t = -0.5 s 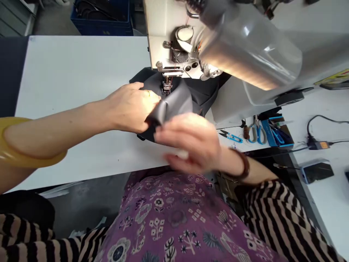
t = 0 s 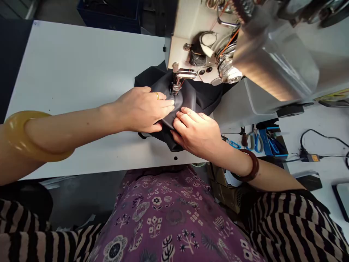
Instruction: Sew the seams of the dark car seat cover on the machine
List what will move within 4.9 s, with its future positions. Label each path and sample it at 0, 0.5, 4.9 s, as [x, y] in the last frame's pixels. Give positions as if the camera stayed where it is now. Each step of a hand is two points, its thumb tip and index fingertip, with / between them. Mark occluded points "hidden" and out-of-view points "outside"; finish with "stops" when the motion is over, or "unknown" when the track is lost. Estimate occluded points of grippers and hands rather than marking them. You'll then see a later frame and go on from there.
dark car seat cover: [177, 106] [169, 109] [181, 112]
right hand: [173, 131]/[177, 127] [170, 118]/[175, 121] [154, 172]/[151, 168]

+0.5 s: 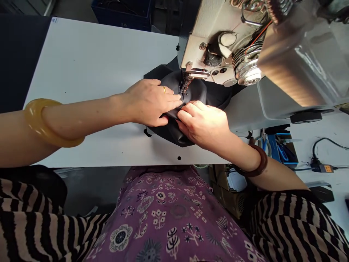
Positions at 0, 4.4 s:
dark car seat cover: [177, 108] [189, 112]
left hand: [166, 115]/[177, 106] [160, 106]/[165, 107]
right hand: [178, 117]/[182, 121] [160, 169]/[156, 166]

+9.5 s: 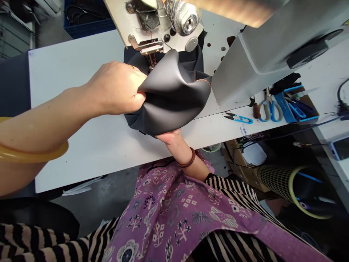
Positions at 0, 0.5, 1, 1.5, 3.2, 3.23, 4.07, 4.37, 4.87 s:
dark car seat cover: [170, 95] [167, 96] [163, 99] [158, 98] [138, 96] [136, 94] [120, 68] [123, 66] [125, 68]
left hand: [135, 94]/[131, 91] [139, 102]/[140, 101] [142, 104]/[144, 100] [150, 108]/[156, 98] [113, 115]/[116, 124] [112, 119]/[113, 129] [147, 88]/[149, 99] [150, 91]/[150, 99] [152, 90]/[152, 97]

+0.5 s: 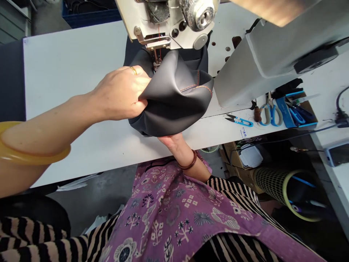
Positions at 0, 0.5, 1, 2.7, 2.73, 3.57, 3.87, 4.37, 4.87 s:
dark car seat cover: [170, 95] [165, 98] [160, 97] [139, 93] [137, 91] [121, 62] [125, 60] [127, 63] [122, 53]
left hand: [141, 99]/[141, 98] [144, 101]/[146, 98] [151, 106]/[158, 96] [112, 111]/[115, 121] [111, 115]/[111, 125] [149, 86]/[150, 97] [152, 88]/[151, 97] [155, 87]/[154, 95] [148, 80]/[149, 91]

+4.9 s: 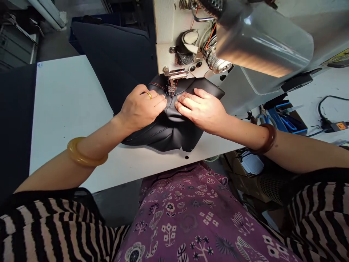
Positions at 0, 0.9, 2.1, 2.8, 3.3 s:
dark car seat cover: [142, 79] [146, 83] [120, 96] [124, 96] [124, 96]
left hand: [163, 99]/[161, 108] [162, 104]/[165, 103] [171, 112]/[172, 107] [171, 114]/[169, 104] [173, 114]/[170, 101]
right hand: [184, 107]/[173, 109] [185, 98]/[176, 98] [178, 113]/[177, 110] [179, 109]/[178, 109] [181, 105]/[177, 105]

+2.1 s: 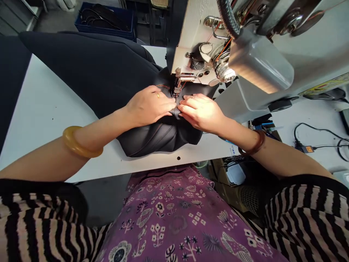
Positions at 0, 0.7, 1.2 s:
right hand: [180, 112]/[179, 110] [181, 109]/[179, 109] [183, 105]/[180, 105]

